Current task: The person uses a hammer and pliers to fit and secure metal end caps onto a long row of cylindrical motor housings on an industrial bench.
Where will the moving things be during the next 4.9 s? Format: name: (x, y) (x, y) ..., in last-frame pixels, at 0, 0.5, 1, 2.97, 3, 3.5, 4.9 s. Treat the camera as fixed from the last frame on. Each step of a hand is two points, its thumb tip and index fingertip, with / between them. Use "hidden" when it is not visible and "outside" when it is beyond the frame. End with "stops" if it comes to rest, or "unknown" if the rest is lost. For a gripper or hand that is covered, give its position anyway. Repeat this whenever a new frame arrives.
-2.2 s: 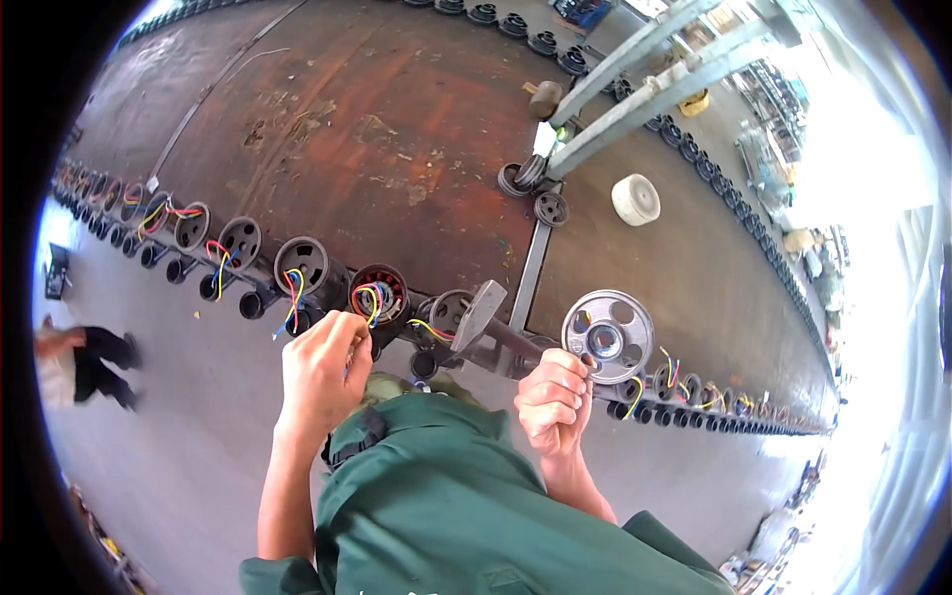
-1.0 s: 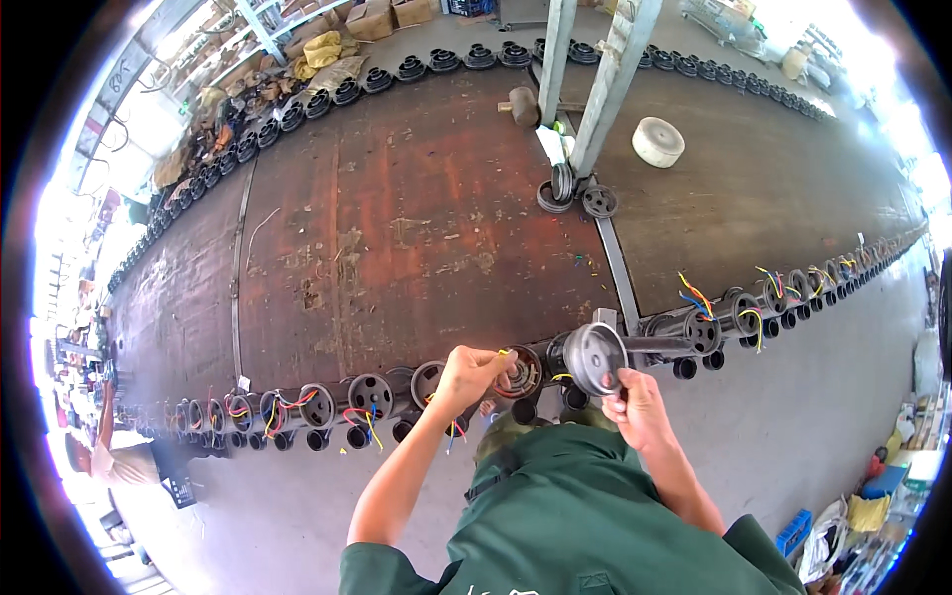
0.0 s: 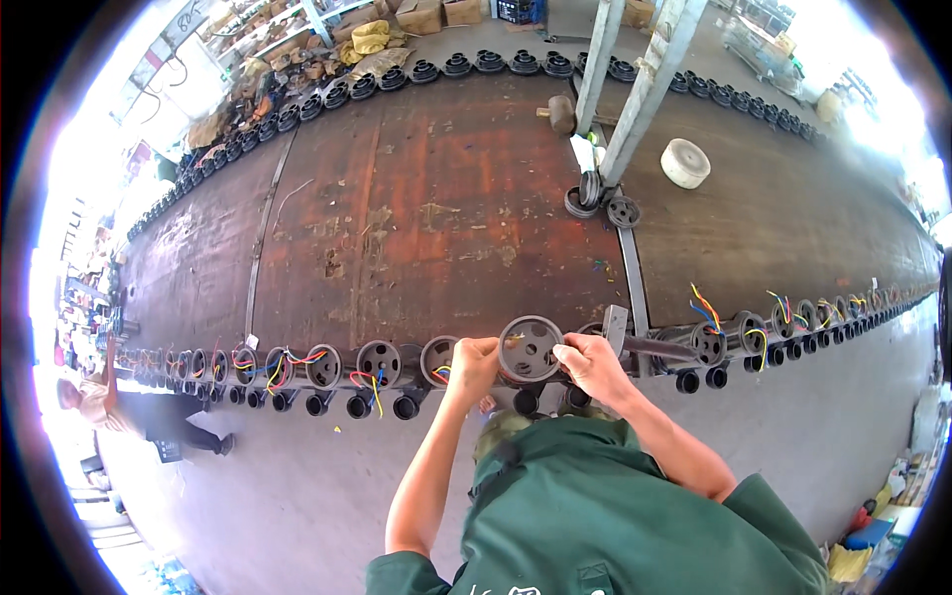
steel hammer with dark handle: (643, 342) (643, 342) (643, 342) (541, 359) (541, 359) (541, 361) (538, 350)
round metal end cap with holes: (531, 348) (510, 351) (519, 354) stops
bundle of coloured motor wires: (509, 344) (504, 359) (500, 382) (518, 401) (518, 401) (517, 401) (511, 398)
left hand: (509, 345)/(513, 349) (508, 377)/(511, 344) (503, 369)/(507, 361) (527, 390)/(522, 376) (530, 392)/(524, 376) (534, 394)/(526, 376) (525, 391)/(521, 375)
right hand: (558, 350)/(562, 364) (531, 350)/(540, 349) (554, 326)/(561, 324) (562, 385)/(572, 384) (565, 385)/(574, 383) (565, 381)/(577, 377) (550, 384)/(565, 389)

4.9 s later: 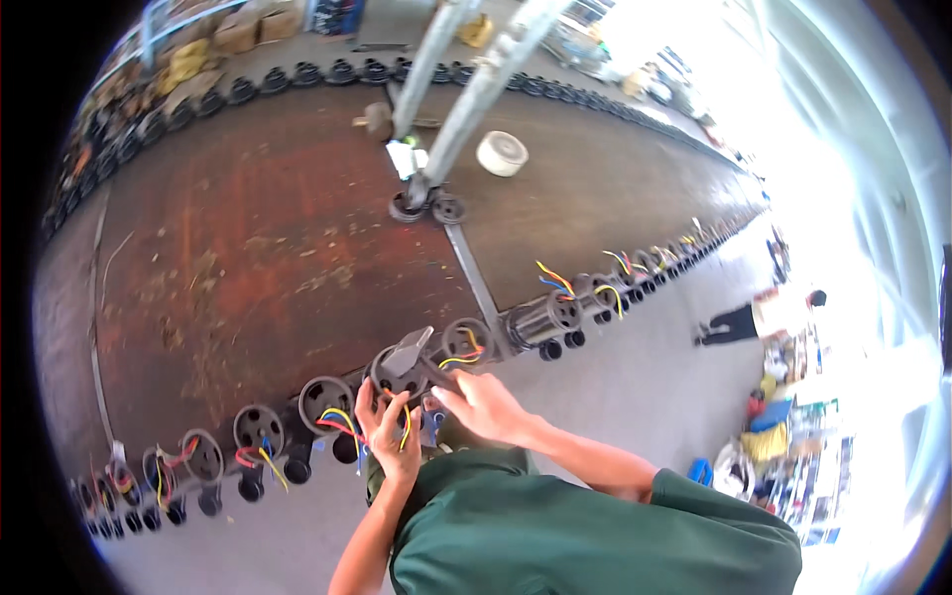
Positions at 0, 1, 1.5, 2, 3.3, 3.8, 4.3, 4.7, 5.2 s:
steel hammer with dark handle: (422, 363) (616, 404) (668, 419) (686, 394) (713, 350) (711, 325) (711, 291) (710, 278) (712, 276)
left hand: (413, 410)/(405, 394) (752, 460)/(752, 447) (779, 414)/(769, 394) (781, 338)/(768, 323) (757, 286)/(754, 293) (794, 272)/(781, 274) (788, 237)/(778, 252) stops
right hand: (438, 393)/(451, 393) (616, 425)/(608, 437) (660, 425)/(648, 441) (678, 395)/(672, 407) (710, 354)/(708, 364) (710, 330)/(710, 338) (711, 295)/(711, 302) (711, 282)/(712, 290) (714, 280)/(714, 287)

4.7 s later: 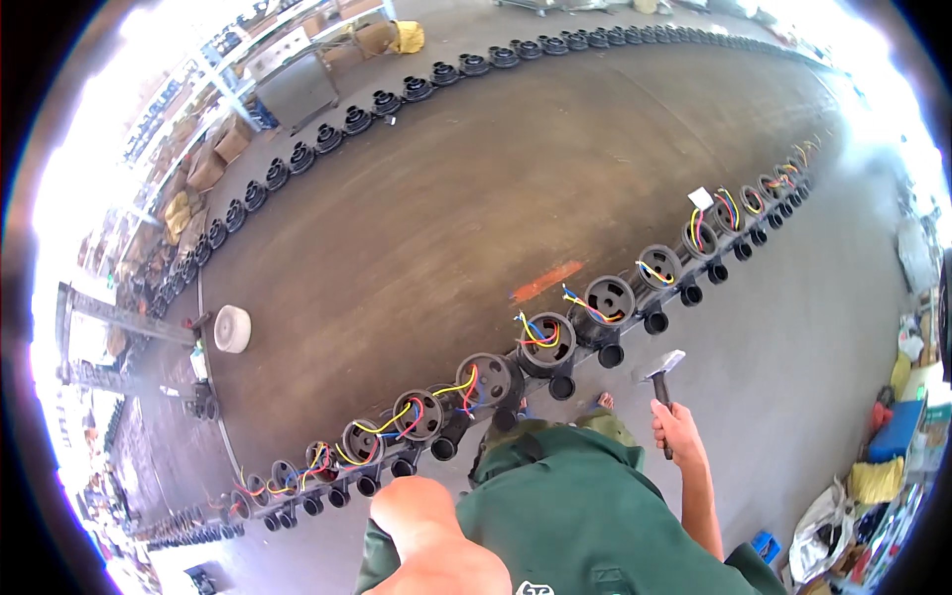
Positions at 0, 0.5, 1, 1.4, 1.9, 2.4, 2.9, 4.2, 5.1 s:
steel hammer with dark handle: (660, 384) (678, 373) (655, 378) (606, 355) (593, 341) (584, 349) (576, 353) (633, 309) (635, 296)
bundle of coloured motor wires: (538, 332) (538, 332) (551, 337) (547, 319) (549, 312) (554, 312) (552, 311) (534, 341) (534, 341)
left hand: outside outside (556, 351)/(546, 325) (542, 314)/(533, 317) (546, 298)/(544, 316) (550, 297)/(550, 314) (545, 294)/(546, 312) (632, 349)/(585, 324) (627, 333)/(580, 305)
right hand: (654, 402)/(659, 418) (673, 388)/(674, 403) (645, 404)/(647, 418) (601, 391)/(608, 400) (580, 375)/(597, 384) (585, 371)/(601, 380) (578, 369)/(595, 376) (639, 327)/(653, 339) (645, 319)/(652, 333)

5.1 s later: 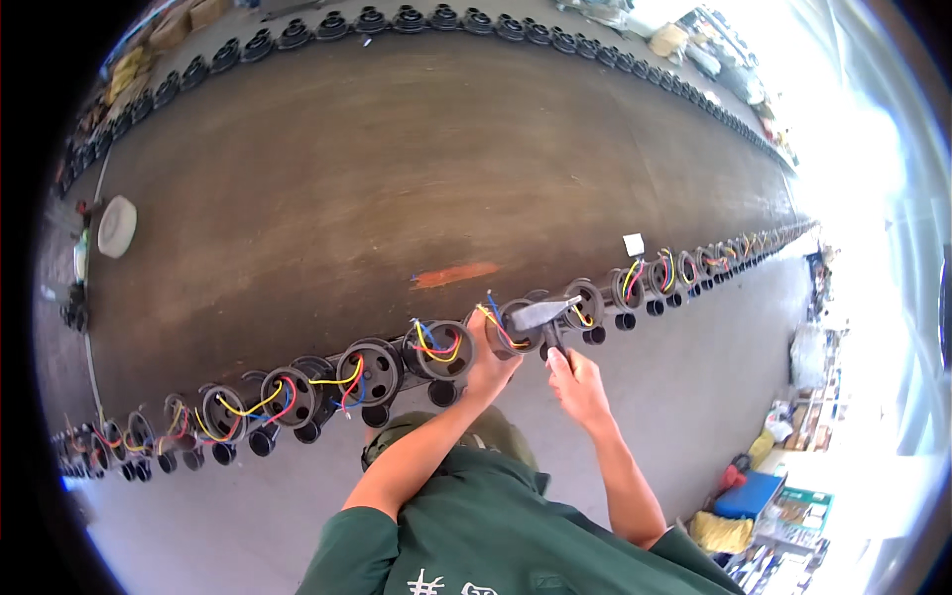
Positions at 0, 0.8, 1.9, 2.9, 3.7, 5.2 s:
steel hammer with dark handle: (550, 327) (510, 327) (587, 326) (599, 299) (607, 310) (667, 296)
left hand: (524, 354)/(486, 311) (435, 339)/(437, 333) (511, 361)/(487, 353) (571, 325)/(541, 295) (567, 333)/(528, 315) (616, 315)/(589, 283)
right hand: (554, 355)/(554, 369) (518, 361)/(525, 362) (595, 353)/(590, 359) (607, 325)/(609, 339) (615, 334)/(613, 345) (653, 318)/(651, 333)

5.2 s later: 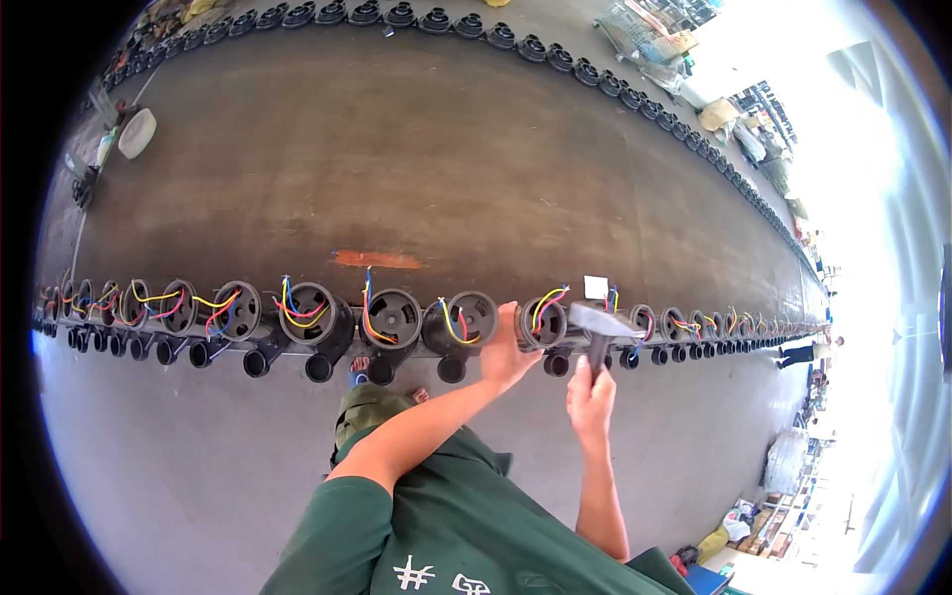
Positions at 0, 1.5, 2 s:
steel hammer with dark handle: (599, 339) (580, 338) (603, 341)
left hand: (542, 350)/(516, 306) (539, 354)/(517, 307) (520, 364)/(498, 336)
right hand: (575, 361)/(571, 378) (567, 359)/(569, 379) (596, 365)/(589, 373)

